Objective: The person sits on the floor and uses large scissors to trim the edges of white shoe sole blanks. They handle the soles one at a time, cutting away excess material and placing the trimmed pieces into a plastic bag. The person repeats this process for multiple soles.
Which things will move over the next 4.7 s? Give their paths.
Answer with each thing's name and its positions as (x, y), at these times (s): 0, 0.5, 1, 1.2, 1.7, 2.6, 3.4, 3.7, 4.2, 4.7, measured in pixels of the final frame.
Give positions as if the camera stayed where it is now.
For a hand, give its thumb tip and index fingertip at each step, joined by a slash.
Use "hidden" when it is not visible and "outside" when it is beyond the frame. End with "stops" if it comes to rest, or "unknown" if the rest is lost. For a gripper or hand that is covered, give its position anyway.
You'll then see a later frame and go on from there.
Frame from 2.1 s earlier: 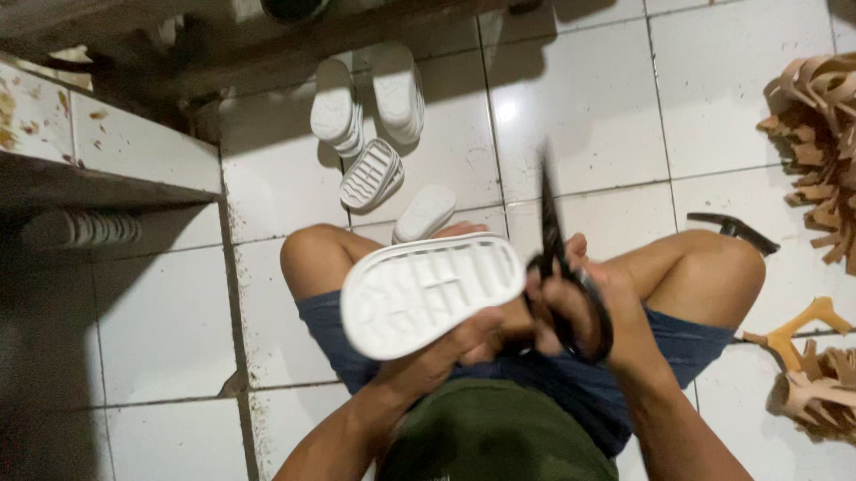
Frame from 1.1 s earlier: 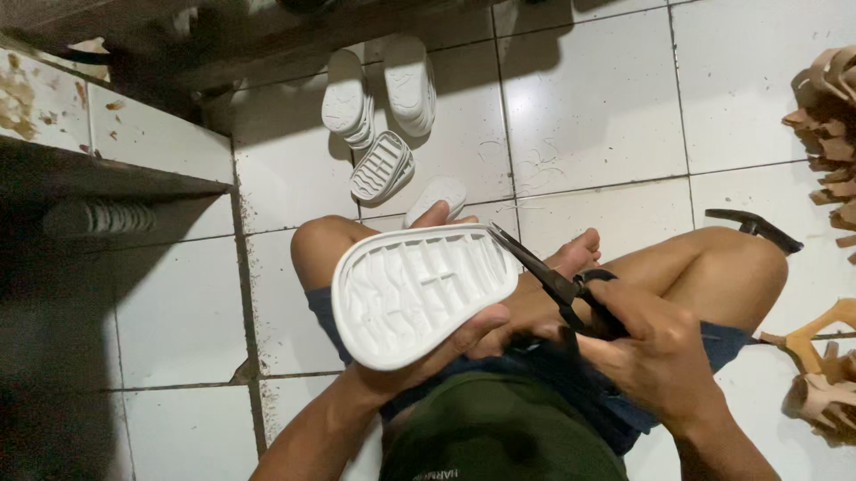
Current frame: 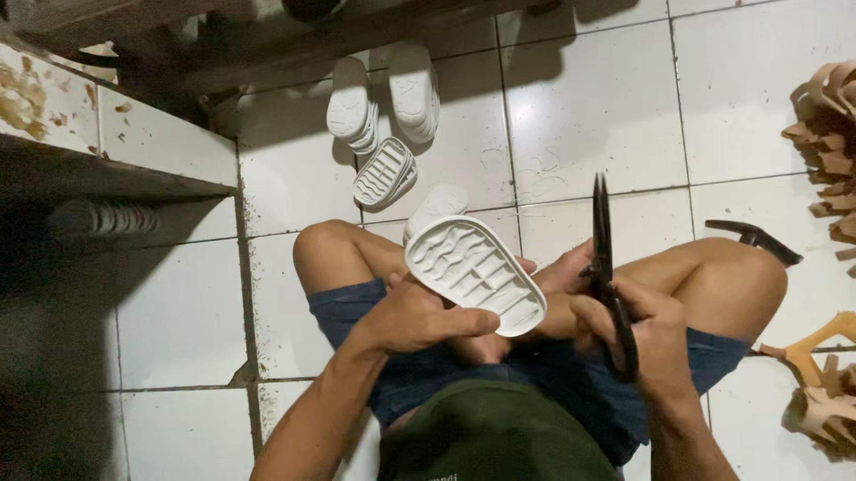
large black scissors: (605, 274) (572, 278) (552, 289) (563, 303) (560, 302) (550, 245) (565, 305) (555, 308) (539, 282) (548, 283)
white shoe sole: (475, 275) (506, 291) (484, 308) (494, 304) (509, 278) (605, 143) stops
white shoe sole: (439, 206) (439, 206) (439, 206) (439, 206) (439, 206) (431, 198) (464, 256) (473, 269) (483, 283) (459, 285)
left hand: (491, 323)/(514, 275) (477, 280)/(499, 214) (449, 250)/(513, 299) (477, 262)/(513, 233) (469, 263)/(496, 223) (436, 179)/(428, 165) (396, 231)/(396, 160) (411, 249)/(413, 177) (433, 260)/(439, 200) (427, 256)/(446, 201)
right hand: (571, 304)/(567, 284) (548, 316)/(545, 301) (572, 324)/(590, 294) (549, 330)/(573, 309) (539, 323)/(527, 317) (524, 255)/(521, 271) (549, 358)/(581, 303) (540, 350)/(570, 329) (552, 317)/(569, 291) (560, 315)/(575, 278)

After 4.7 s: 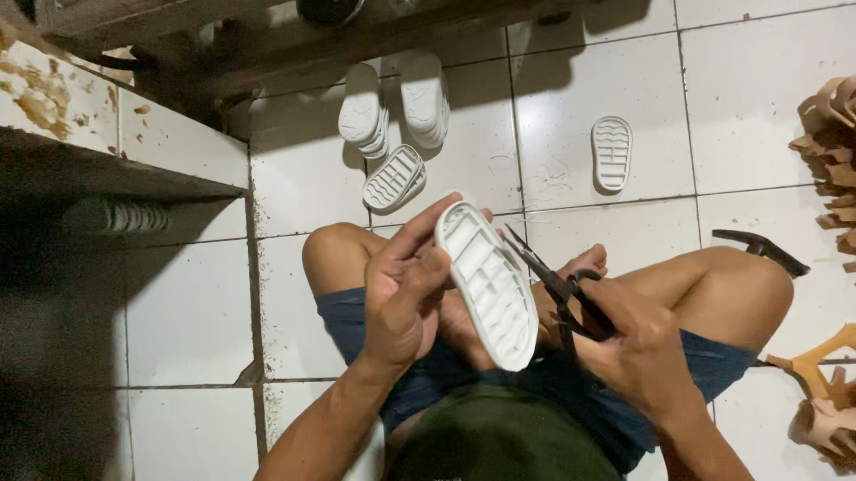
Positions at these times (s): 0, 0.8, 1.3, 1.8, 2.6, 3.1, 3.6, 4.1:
large black scissors: (556, 289) (561, 280) (571, 277) (586, 233) (586, 317) (570, 310) (596, 269) (573, 316)
white shoe sole: (487, 285) (500, 310) (462, 343) (480, 292) (437, 319) (468, 264) (508, 292) (497, 269)
left hand: (440, 259)/(458, 206) (452, 260)/(477, 218) (446, 248)/(500, 277) (523, 353)/(516, 280) (530, 333)/(497, 250) (508, 347)/(478, 238) (538, 380)/(545, 243) (438, 257)/(451, 182)
right hand: (568, 321)/(583, 285) (567, 315)/(604, 292) (590, 312)/(619, 278) (557, 269)/(545, 266) (585, 357)/(625, 338) (572, 348)/(601, 323) (568, 321)/(553, 297) (563, 362)/(573, 320)

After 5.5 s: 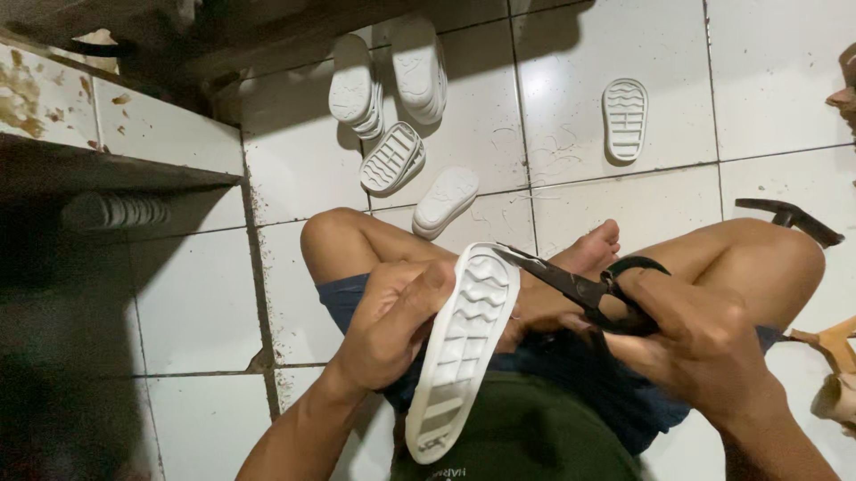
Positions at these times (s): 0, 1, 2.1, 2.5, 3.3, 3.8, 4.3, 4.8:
large black scissors: (583, 291) (580, 230) (560, 299) (574, 301) (612, 262) (577, 292) (646, 203) (531, 273)
white shoe sole: (463, 347) (468, 282) (413, 299) (426, 279) (461, 281) (502, 267) (572, 179) (604, 115)
white shoe sole: (445, 200) (445, 200) (445, 200) (445, 200) (445, 200) (445, 200) (445, 200) (446, 170)
left hand: (440, 264)/(492, 301) (503, 331)/(484, 220) (474, 355)/(444, 229) (477, 342)/(466, 249) (468, 299)/(491, 257) (504, 257)/(526, 244) (476, 215)/(478, 192) (452, 181)/(430, 146)
right hand: (591, 322)/(624, 294) (551, 266)/(539, 273) (548, 352)/(591, 300) (578, 345)/(620, 309) (564, 300)/(573, 264) (532, 311)/(529, 302) (609, 211)/(600, 209) (518, 286)/(517, 294)

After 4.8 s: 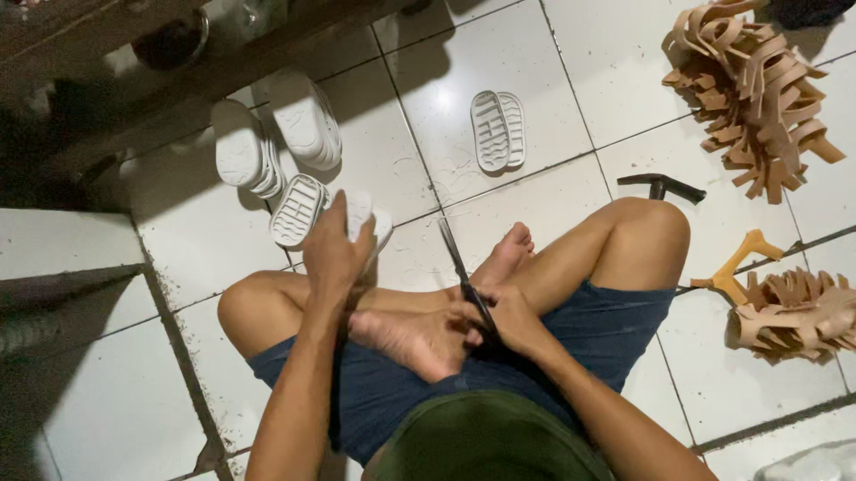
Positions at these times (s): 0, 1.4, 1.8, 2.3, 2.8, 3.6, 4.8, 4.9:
large black scissors: (468, 289) (498, 311) (488, 303) (480, 284) (489, 277) (510, 307) (456, 306) (448, 311)
white shoe sole: (352, 218) (320, 315) (353, 338) (370, 371) (349, 391) (272, 354) (325, 373) (324, 382)
left hand: (370, 219)/(340, 190) (320, 310)/(313, 229) (361, 311)/(359, 237) (360, 320)/(390, 263) (347, 302)/(416, 307) (404, 358)/(347, 260) (425, 431)/(410, 327) (412, 445)/(412, 349)
right hand: (459, 305)/(461, 312) (495, 359)/(516, 325) (495, 334)/(508, 310) (501, 309)/(506, 277) (498, 316)/(514, 285) (504, 367)/(516, 295) (485, 333)/(496, 301) (476, 332)/(486, 300)

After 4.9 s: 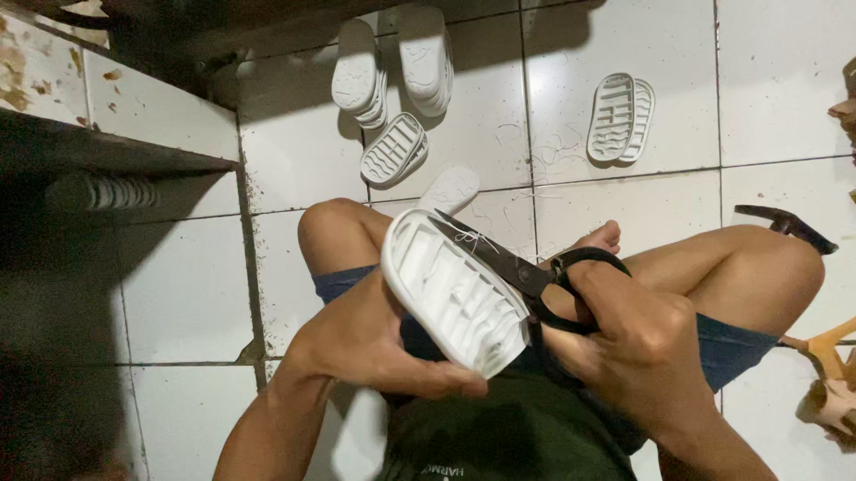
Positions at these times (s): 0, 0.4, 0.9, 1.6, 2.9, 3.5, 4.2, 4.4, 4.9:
large black scissors: (530, 281) (598, 257) (574, 274) (565, 283) (570, 281) (572, 301) (573, 304) (575, 304) (546, 295)
white shoe sole: (455, 294) (498, 269) (494, 287) (499, 331) (390, 259) (426, 333) (413, 309) (414, 289) (481, 309)
left hand: (469, 393)/(491, 305) (506, 319)/(519, 282) (450, 255)/(455, 193) (447, 270)/(476, 225) (459, 283)/(431, 198) (503, 306)/(465, 210) (510, 331)/(483, 242) (505, 328)/(486, 251) (491, 389)/(505, 315)
right hand: (551, 310)/(576, 281) (558, 304)/(552, 286) (572, 324)/(599, 278) (579, 319)/(610, 294) (553, 316)/(557, 290) (559, 355)/(602, 306) (562, 350)/(608, 324) (567, 352)/(612, 319) (560, 332)/(581, 295)

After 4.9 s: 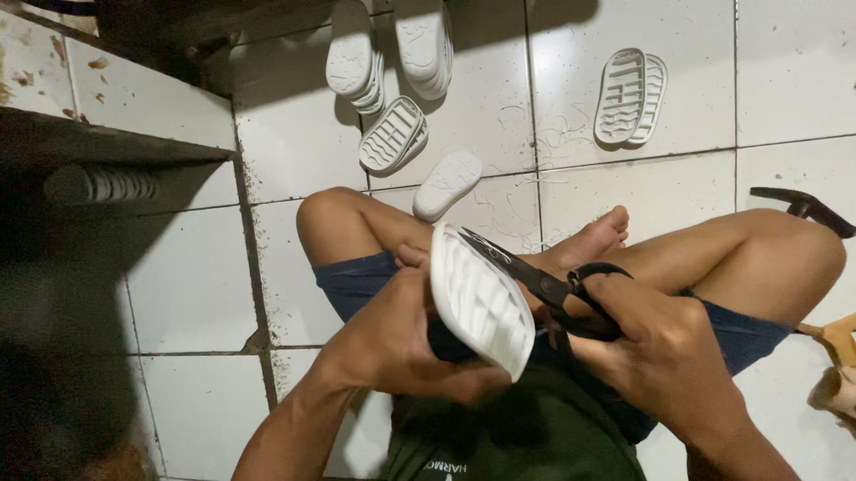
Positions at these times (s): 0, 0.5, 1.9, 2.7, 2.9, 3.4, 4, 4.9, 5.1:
large black scissors: (548, 287) (574, 275) (553, 273) (574, 215) (557, 224) (569, 218) (579, 206) (586, 255) (587, 258)
white shoe sole: (481, 302) (470, 265) (483, 258) (632, 101) stops
white shoe sole: (391, 134) (391, 134) (391, 134) (398, 124) (399, 126) (398, 132) (526, 223) (448, 181) (458, 217)
left hand: (490, 386)/(505, 309) (498, 289)/(517, 263) (446, 238)/(484, 219) (407, 142)/(383, 105) (408, 147)/(385, 109) (414, 145)/(402, 129) (481, 200)/(486, 148) (355, 163)/(364, 62) (379, 204)/(385, 91)
right hand: (563, 325)/(585, 287) (550, 314)/(541, 293) (531, 304)/(527, 293) (553, 222)/(550, 230) (537, 233)/(537, 238) (544, 232)/(543, 245) (559, 218)/(549, 224) (572, 308)/(602, 248) (570, 309)/(601, 271)

